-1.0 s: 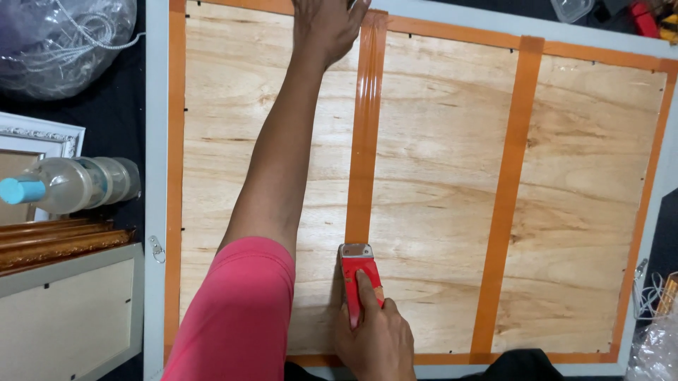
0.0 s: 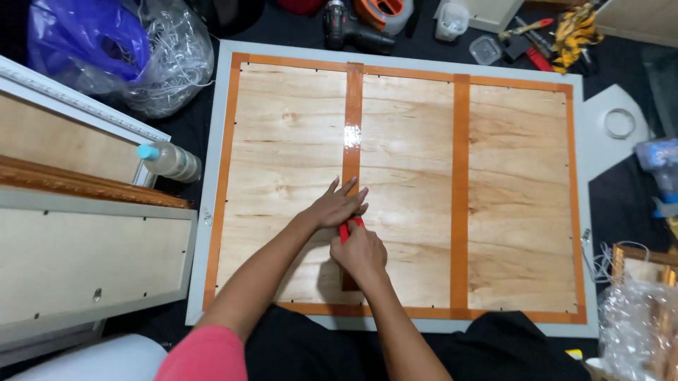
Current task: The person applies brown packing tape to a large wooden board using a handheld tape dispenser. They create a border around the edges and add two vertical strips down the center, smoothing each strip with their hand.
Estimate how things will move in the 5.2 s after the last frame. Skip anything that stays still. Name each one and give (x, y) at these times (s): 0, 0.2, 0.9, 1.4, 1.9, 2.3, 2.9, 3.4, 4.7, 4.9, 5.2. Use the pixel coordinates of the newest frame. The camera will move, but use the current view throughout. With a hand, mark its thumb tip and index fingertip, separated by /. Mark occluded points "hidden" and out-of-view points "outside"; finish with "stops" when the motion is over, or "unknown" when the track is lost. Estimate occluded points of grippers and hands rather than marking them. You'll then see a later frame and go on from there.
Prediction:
red tape dispenser with brown tape roll: (352, 254) (353, 257) (355, 254) (355, 254) (355, 254) (355, 254) (352, 251) (347, 250) (354, 349) stops
left hand: (366, 203)/(369, 208) (337, 198)/(338, 181) (431, 344)/(408, 341) (417, 351)/(399, 336) (432, 376)/(405, 365) (333, 226)/(344, 212) (328, 253)/(355, 199) (331, 243)/(360, 200) (336, 244)/(361, 198) (336, 245)/(362, 199) (353, 258)/(365, 209)
right hand: (336, 244)/(345, 232) (331, 246)/(350, 218) (441, 309)/(455, 296) outside/(424, 349) (434, 352)/(445, 332) (394, 309)/(417, 285) (339, 239)/(364, 224) (339, 232)/(341, 236) (346, 341)/(352, 334) (344, 342)/(352, 316) (341, 342)/(348, 333)

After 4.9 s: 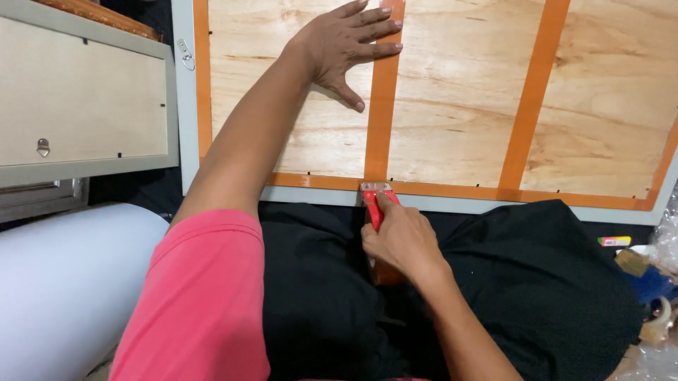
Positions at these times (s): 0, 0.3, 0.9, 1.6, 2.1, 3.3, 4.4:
red tape dispenser with brown tape roll: (382, 233) (380, 233) (385, 248) (384, 261) (376, 238) (381, 250) (414, 204)
left hand: (363, 111)/(402, 45) (386, 129)/(405, 61) (383, 182)/(393, 149) (375, 168)/(396, 133) (346, 222)/(386, 172) (387, 192)/(395, 144) (378, 184)/(395, 144)
right hand: (373, 227)/(380, 199) (369, 226)/(376, 217) (368, 227)/(378, 197) (369, 248)/(379, 236) (365, 240)/(383, 206) (368, 249)/(383, 214) (399, 181)/(408, 172)

